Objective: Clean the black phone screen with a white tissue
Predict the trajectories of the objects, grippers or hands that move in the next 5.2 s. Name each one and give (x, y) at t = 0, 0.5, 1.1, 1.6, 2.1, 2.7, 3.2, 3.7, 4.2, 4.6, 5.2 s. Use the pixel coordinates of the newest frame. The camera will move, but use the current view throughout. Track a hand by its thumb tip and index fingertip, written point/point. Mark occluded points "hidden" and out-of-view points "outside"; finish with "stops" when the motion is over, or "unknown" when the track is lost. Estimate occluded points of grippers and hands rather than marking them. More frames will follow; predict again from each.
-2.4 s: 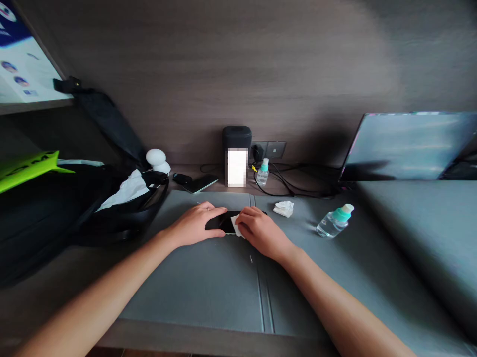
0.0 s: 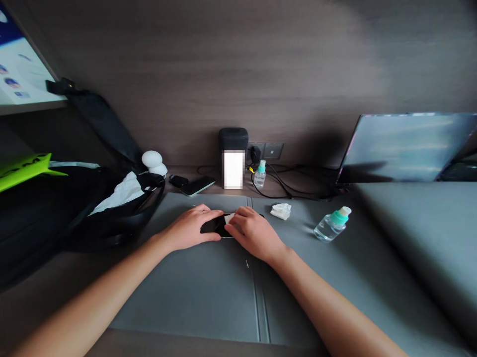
folded white tissue: (229, 219) (221, 226) (226, 227) (228, 220) (243, 221) (244, 221) (250, 222) (244, 229) (244, 223) (250, 224) (245, 222)
right hand: (226, 226)/(230, 230) (222, 233)/(223, 235) (224, 228)/(229, 235) (228, 224)/(232, 229) (245, 220)/(242, 226) (249, 218)/(245, 223) (254, 221)/(249, 225) (243, 222)/(246, 230) (247, 218)/(248, 227) stops

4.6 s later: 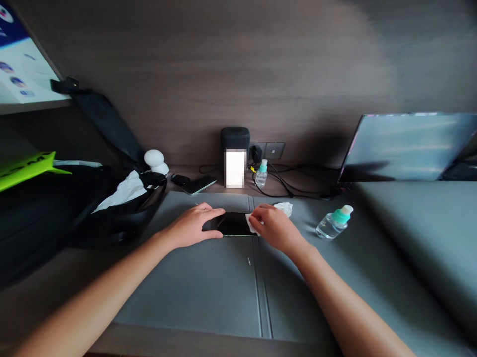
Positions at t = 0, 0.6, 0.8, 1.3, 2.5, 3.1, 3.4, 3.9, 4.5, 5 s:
folded white tissue: (251, 222) (246, 220) (250, 226) (243, 219) (245, 221) (243, 217) (245, 216) (246, 217) (245, 224) (246, 224)
right hand: (250, 216)/(252, 225) (248, 215)/(250, 226) (248, 215)/(253, 229) (244, 217)/(246, 226) (249, 220)/(245, 223) (245, 218)/(241, 220) (247, 216)/(246, 220) stops

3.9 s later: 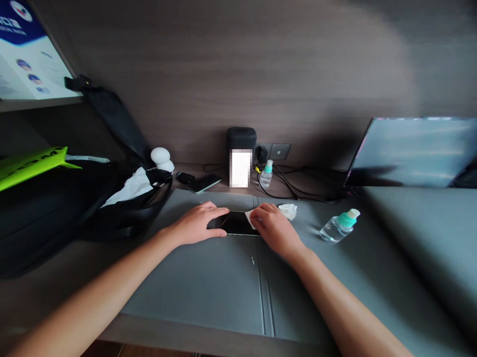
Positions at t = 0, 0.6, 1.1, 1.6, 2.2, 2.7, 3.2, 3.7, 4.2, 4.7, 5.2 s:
folded white tissue: (250, 218) (249, 225) (250, 225) (247, 225) (245, 222) (228, 224) (233, 220) (247, 230) (256, 224) (226, 227) (223, 217)
left hand: (224, 232)/(230, 210) (224, 232)/(230, 211) (224, 232)/(229, 211) (224, 232)/(230, 211) (224, 232)/(230, 211) (225, 232)/(230, 211) (224, 232)/(229, 209) (224, 232)/(229, 210) (225, 232)/(231, 211) (224, 231)/(234, 209) (221, 221)/(224, 217)
right hand: (253, 215)/(251, 221) (251, 219)/(250, 223) (252, 219)/(251, 222) (250, 219)/(249, 221) (247, 219)/(245, 221) (234, 232)/(227, 228) (231, 239)/(227, 225) (251, 229)/(244, 232) (261, 219)/(256, 223) (234, 229)/(227, 231) (235, 226)/(223, 216)

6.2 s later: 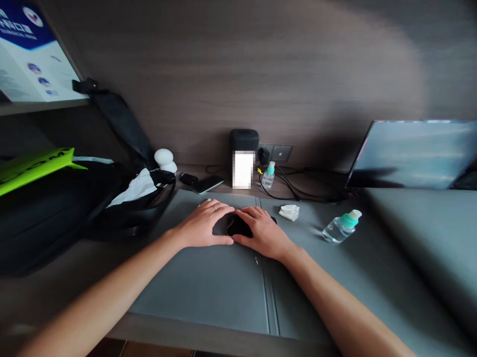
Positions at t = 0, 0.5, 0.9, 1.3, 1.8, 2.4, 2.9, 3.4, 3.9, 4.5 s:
right hand: (234, 238)/(234, 213) (233, 228)/(233, 219) (222, 220)/(231, 216) stops

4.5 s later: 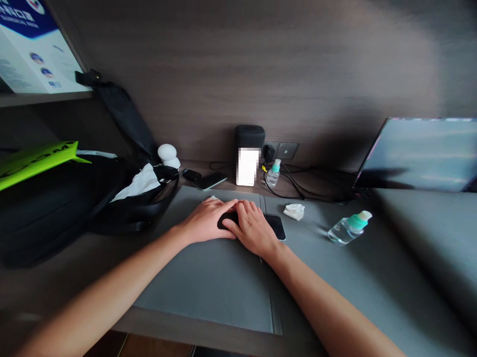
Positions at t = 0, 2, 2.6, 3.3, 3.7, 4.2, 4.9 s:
folded white tissue: (214, 203) (214, 203) (214, 203) (225, 212) (235, 213) (267, 229) (251, 224)
clear screen protector: hidden (190, 220) (181, 204) (179, 209) stops
left hand: (234, 235)/(239, 201) (195, 190)/(178, 198) (201, 183)/(192, 178) (213, 210)/(213, 203) (225, 207)/(226, 200) (249, 212)/(248, 206) (242, 217)/(237, 228)
right hand: (224, 220)/(233, 213) (260, 201)/(256, 204) (258, 201)/(255, 204) (258, 202)/(254, 205) (256, 205)/(253, 204) (251, 210)/(249, 213) (249, 213)/(245, 206)

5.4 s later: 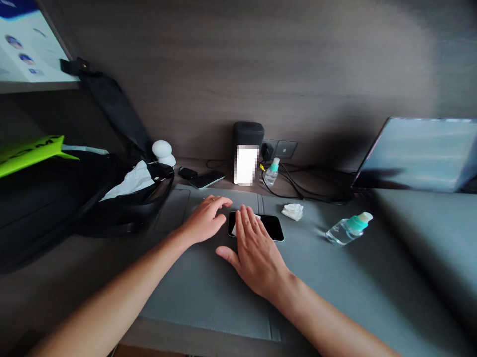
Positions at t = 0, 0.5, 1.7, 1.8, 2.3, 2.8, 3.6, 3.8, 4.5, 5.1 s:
folded white tissue: (240, 224) (241, 220) (254, 226) (260, 226) (278, 236) (269, 235) (229, 221) (229, 220) (259, 224) (271, 238)
left hand: (218, 215)/(232, 205) (227, 237)/(238, 203) (235, 237)/(241, 206) (236, 237)/(241, 207) (237, 236)/(240, 206) (238, 238)/(242, 206) (228, 199)/(232, 192) (230, 202)/(232, 194) (237, 236)/(240, 210) (237, 236)/(240, 209)
right hand: (215, 252)/(232, 213) (217, 255)/(231, 214) (249, 275)/(244, 217) (256, 275)/(251, 218) (275, 283)/(272, 224) (262, 295)/(259, 225) (210, 270)/(216, 211) (214, 265)/(217, 210) (254, 269)/(253, 215) (268, 300)/(265, 230)

